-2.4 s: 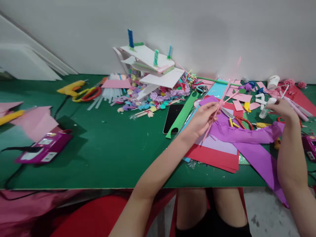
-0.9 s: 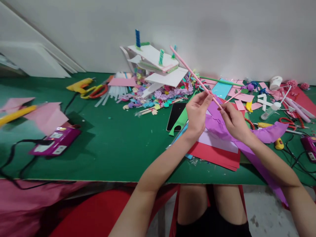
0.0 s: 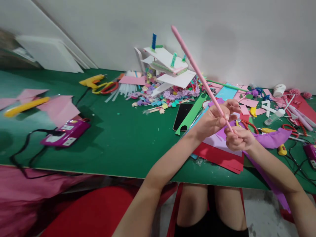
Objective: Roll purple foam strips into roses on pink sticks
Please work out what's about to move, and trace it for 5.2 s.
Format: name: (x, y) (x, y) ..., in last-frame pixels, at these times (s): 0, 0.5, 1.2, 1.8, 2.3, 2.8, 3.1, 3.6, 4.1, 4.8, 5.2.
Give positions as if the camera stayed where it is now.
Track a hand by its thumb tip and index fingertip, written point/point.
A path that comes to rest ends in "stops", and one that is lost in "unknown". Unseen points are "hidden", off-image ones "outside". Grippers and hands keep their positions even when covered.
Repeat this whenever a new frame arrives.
pink stick: (203, 80) (216, 82) (205, 114) (207, 97) (201, 109) (206, 104) (200, 111) (200, 109) (201, 110) (205, 109) (203, 111)
crinkled purple strip: (264, 140) (264, 140) (250, 140) (244, 136) (248, 129) (247, 128) (248, 128) (249, 129) (251, 130) (251, 133) (250, 134)
left hand: (228, 122)/(223, 123) (223, 102)/(229, 105) (212, 102)/(217, 86) (215, 95)/(221, 86) (224, 99)/(219, 109) (224, 100)/(228, 95) (218, 104)/(228, 99) (229, 103)/(229, 103) (225, 99)/(225, 100) (229, 106)/(231, 97) (225, 104)/(231, 102)
right hand: (232, 132)/(233, 139) (230, 125)/(228, 129) (220, 120)/(221, 116) (215, 113)/(220, 112) (230, 103)/(235, 106) (230, 104)/(233, 107) (233, 102)/(232, 104) (230, 106)/(232, 109) (230, 101)/(229, 101) (232, 107)/(232, 109) (233, 106)/(233, 110)

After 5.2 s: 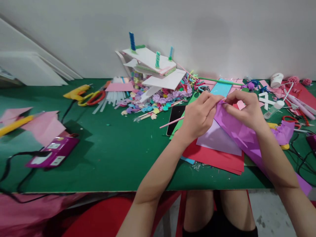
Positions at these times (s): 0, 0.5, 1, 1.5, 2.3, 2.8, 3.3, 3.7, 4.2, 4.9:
pink stick: (193, 113) (189, 114) (182, 113) (178, 113) (193, 111) (194, 112) (188, 113) (190, 112) (193, 112) hidden
crinkled purple strip: (248, 134) (246, 132) (243, 132) (237, 132) (241, 134) (241, 135) (244, 136) (244, 138) (244, 134) (238, 137)
left hand: (216, 103)/(224, 100) (222, 103)/(221, 104) (217, 99)/(216, 103) (208, 91)/(207, 101) (220, 103)/(208, 117) (221, 104)/(204, 119) (222, 103)/(207, 118) (222, 99)/(205, 117) (219, 98)/(202, 115) (219, 130)/(207, 131)
right hand: (226, 105)/(226, 109) (226, 105)/(226, 108) (221, 103)/(225, 99) (212, 115)/(217, 89) (218, 109)/(216, 107) (220, 108)/(217, 111) (220, 107)/(223, 109) (218, 109)/(220, 110) (219, 113)/(222, 112) (215, 124)/(214, 125)

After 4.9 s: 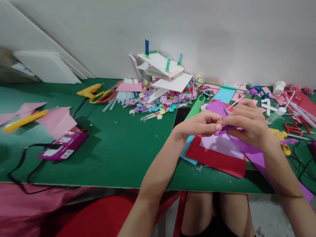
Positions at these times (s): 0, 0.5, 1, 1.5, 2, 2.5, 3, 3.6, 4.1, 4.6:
pink stick: hidden hidden hidden hidden (206, 118) (200, 115) (198, 115) (207, 112) (219, 123) (231, 136)
crinkled purple strip: (242, 138) (243, 140) (242, 140) (248, 146) (249, 144) (249, 143) (245, 138) (252, 142) (254, 143) (255, 143)
left hand: (225, 131)/(213, 132) (228, 129)/(213, 133) (230, 123)/(217, 132) (230, 125)/(216, 133) (230, 118)/(230, 107) (226, 112)/(225, 110) (223, 107)/(219, 106) (228, 114)/(226, 112) (227, 117)/(229, 118) (227, 118)/(228, 115)
right hand: (221, 125)/(220, 127) (224, 124)/(213, 130) (222, 128)/(218, 132) (221, 133)/(218, 133) (230, 114)/(230, 114) (225, 113)/(227, 111) (230, 109)/(227, 109) (235, 114)/(233, 118) (236, 115)/(235, 121) (232, 117)/(229, 114)

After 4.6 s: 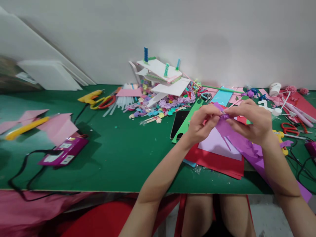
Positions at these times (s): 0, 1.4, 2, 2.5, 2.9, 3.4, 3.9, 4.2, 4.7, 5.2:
pink stick: (226, 137) (221, 125) (203, 122) (197, 122) (187, 124) (189, 124) (182, 128) (186, 124) (190, 124) (200, 126)
left hand: (221, 120)/(223, 117) (220, 113)/(226, 111) (220, 116)/(225, 108) (222, 114)/(224, 113) (220, 115)/(224, 115) (220, 113)/(220, 115) (222, 118)/(229, 117) (227, 119)/(227, 117) (222, 116)/(223, 120) (220, 115)/(222, 114)
right hand: (227, 119)/(223, 116) (225, 115)/(225, 116) (228, 113)/(230, 116) (229, 112)/(228, 116) (225, 113)/(226, 118) (226, 113)/(225, 116) (230, 109)/(227, 111) (230, 109)/(227, 111) (229, 111)/(226, 114) (226, 113)/(230, 115)

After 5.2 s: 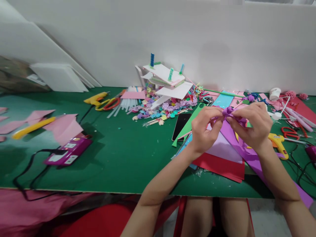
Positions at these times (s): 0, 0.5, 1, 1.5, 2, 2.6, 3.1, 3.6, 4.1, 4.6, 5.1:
pink stick: (203, 128) hidden hidden hidden hidden (221, 132) hidden hidden hidden hidden hidden
left hand: (222, 118)/(224, 117) (221, 117)/(222, 116) (224, 118)/(220, 116) (223, 121)/(221, 118) (224, 128)/(225, 125) (222, 127)/(222, 122) (234, 143)/(229, 130) (221, 126)/(223, 121) (223, 124)/(225, 122) (222, 122)/(223, 118) (233, 131)/(228, 122)
right hand: (228, 116)/(232, 118) (231, 120)/(232, 118) (233, 116)/(233, 116) (233, 118)/(232, 122) (234, 125)/(236, 127) (229, 128)/(234, 129) (231, 127)/(240, 129) (231, 137)/(235, 124) (238, 123)/(235, 126) (232, 123)/(233, 124) (235, 122)/(235, 123)

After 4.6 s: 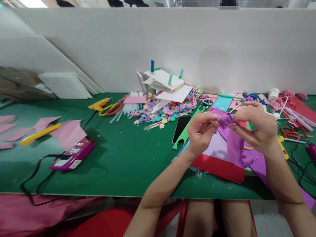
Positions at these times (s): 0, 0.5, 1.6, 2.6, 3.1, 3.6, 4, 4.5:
pink stick: hidden hidden hidden (222, 133) (222, 136) (222, 138) (223, 140) (222, 143)
crinkled purple strip: (237, 145) (236, 146) (231, 134) (241, 137) (243, 142) (242, 142) (243, 143) (239, 140)
left hand: (219, 124)/(218, 120) (230, 132)/(224, 124) (212, 117)/(212, 112) (219, 120)/(222, 114) (219, 121)/(217, 118) (222, 128)/(220, 127) stops
right hand: (228, 125)/(229, 125) (230, 124)/(230, 125) (226, 126)/(229, 110) (234, 121)/(228, 119) (233, 121)/(229, 122) (234, 122)/(230, 124) (233, 124)/(232, 127) (235, 125)/(223, 126)

